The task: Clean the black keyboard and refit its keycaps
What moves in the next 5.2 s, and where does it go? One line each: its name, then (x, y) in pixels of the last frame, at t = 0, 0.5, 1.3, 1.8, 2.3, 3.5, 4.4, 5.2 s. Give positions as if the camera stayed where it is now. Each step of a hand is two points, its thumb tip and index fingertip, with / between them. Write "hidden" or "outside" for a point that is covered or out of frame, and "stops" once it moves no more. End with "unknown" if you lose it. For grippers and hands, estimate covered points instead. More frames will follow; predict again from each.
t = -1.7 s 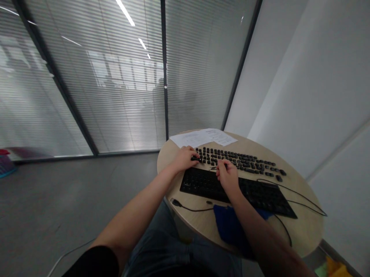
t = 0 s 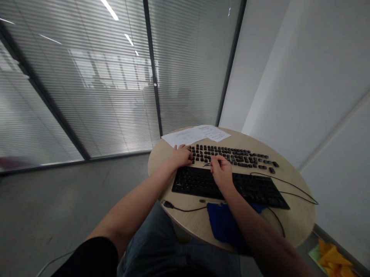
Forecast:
wire keycap puller: (209, 165) (195, 182) (189, 184) (193, 184) (212, 166) (218, 162) (217, 162) (204, 183)
small black keycap: hidden hidden (186, 187) (189, 184) (185, 167) (196, 161) stops
left hand: (190, 163)/(192, 160) (187, 192)/(192, 184) (188, 194)/(190, 188) (188, 193)/(189, 190) (184, 172)/(187, 168) (196, 164)/(197, 161) (196, 160)/(196, 157) (196, 195)/(201, 187)
right hand: (211, 156)/(212, 166) (190, 172)/(196, 180) (187, 182)/(191, 190) (190, 176)/(196, 186) (216, 157)/(216, 166) (222, 153)/(221, 164) (221, 153)/(221, 163) (198, 178)/(204, 184)

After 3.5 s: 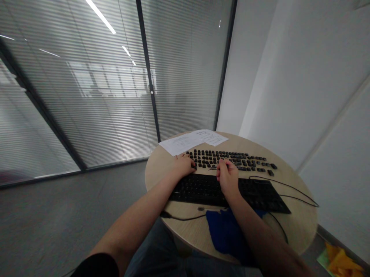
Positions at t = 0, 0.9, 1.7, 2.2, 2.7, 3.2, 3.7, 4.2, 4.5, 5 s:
wire keycap puller: (216, 168) (215, 168) (202, 190) (206, 190) (206, 191) (204, 192) (207, 191) (212, 190) (218, 184) (220, 181)
long black spacebar keycap: hidden hidden (201, 199) (201, 199) (201, 199) (201, 199) (201, 199) (203, 192) (206, 181) (202, 177)
left hand: (195, 171)/(195, 167) (194, 166)/(194, 163) (195, 204)/(200, 195) (197, 202)/(200, 196) (199, 198)/(199, 196) (199, 198)/(199, 196) (198, 203)/(198, 196) (199, 194)/(200, 192) (194, 184)/(198, 182) (187, 175)/(191, 172)
right hand: (219, 158)/(219, 169) (218, 158)/(219, 169) (196, 185)/(202, 191) (201, 187)/(207, 194) (204, 182)/(210, 191) (201, 190)/(207, 199) (203, 186)/(209, 197) (209, 179)/(213, 192) (218, 175)/(219, 187) (226, 171)/(220, 184)

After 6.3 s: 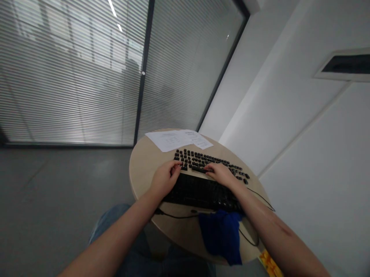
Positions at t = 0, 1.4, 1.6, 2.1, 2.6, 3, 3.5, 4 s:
wire keycap puller: hidden (234, 184) (231, 188) (226, 194) (221, 191) (219, 197) (219, 201) (220, 198)
left hand: (179, 168)/(182, 165) (180, 165)/(182, 173) (192, 182)/(189, 187) (201, 201)/(202, 190) (199, 195)/(196, 192) (203, 202)/(202, 192) (202, 210)/(205, 193) (203, 211)/(205, 193)
right hand: (207, 174)/(204, 170) (239, 168)/(228, 180) (233, 182)/(230, 187) (233, 181)/(227, 192) (228, 187)/(223, 190) (225, 187)/(220, 194) (218, 192)/(217, 199) (229, 189)/(224, 196)

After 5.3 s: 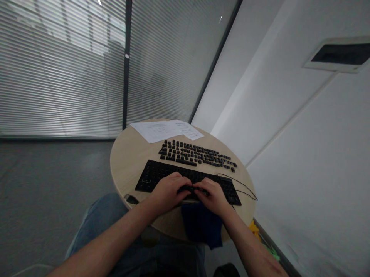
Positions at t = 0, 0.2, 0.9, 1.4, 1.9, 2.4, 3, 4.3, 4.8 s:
wire keycap puller: (195, 189) (195, 188) hidden hidden (225, 176) (212, 177) (209, 185) (206, 185) (198, 188)
small black keycap: (191, 189) (191, 188) (201, 165) stops
left hand: (186, 192)/(190, 187) (187, 192)/(191, 188) (185, 186)/(188, 182) (185, 185)/(189, 181) (185, 186)/(188, 184) (173, 171)/(181, 171) (187, 200)/(190, 191) (188, 195)/(193, 187) (187, 188)/(191, 187)
right hand: (195, 191)/(192, 188) (194, 193)/(191, 189) (203, 167)/(203, 166) (202, 167)/(202, 167) (231, 161)/(220, 172) (217, 172)/(215, 175) (211, 178)/(208, 184) (209, 183)/(207, 187) (205, 192)/(199, 196)

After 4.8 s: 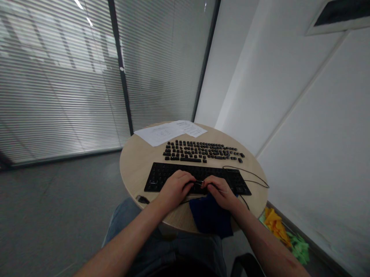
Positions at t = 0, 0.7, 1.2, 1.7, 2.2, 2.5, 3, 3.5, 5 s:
wire keycap puller: (201, 183) (201, 183) (212, 175) (223, 168) (233, 160) (222, 173) (219, 178) (218, 181) (208, 185)
small black keycap: (195, 182) (197, 183) (211, 158) stops
right hand: (208, 185)/(203, 190) (198, 189)/(196, 183) (213, 160)/(214, 159) (212, 162)/(213, 162) (240, 148)/(229, 157) (222, 171)/(221, 170) (222, 172)/(221, 177) (218, 176)/(218, 181) (207, 187)/(205, 188)

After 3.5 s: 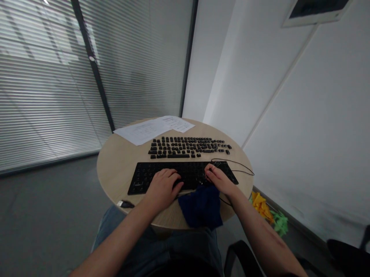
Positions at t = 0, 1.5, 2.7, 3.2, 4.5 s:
wire keycap puller: (206, 175) (196, 181) (193, 183) (194, 185) (220, 148)
small black keycap: hidden (189, 184) (189, 184) (191, 186) (201, 156)
left hand: (181, 183)/(180, 180) (183, 187)/(186, 182) (184, 188)/(187, 186) (185, 189)/(187, 188) (180, 183)/(182, 185)
right hand: (205, 171)/(206, 176) (195, 183)/(194, 185) (192, 185)/(190, 181) (190, 189)/(191, 186) (217, 141)/(212, 148)

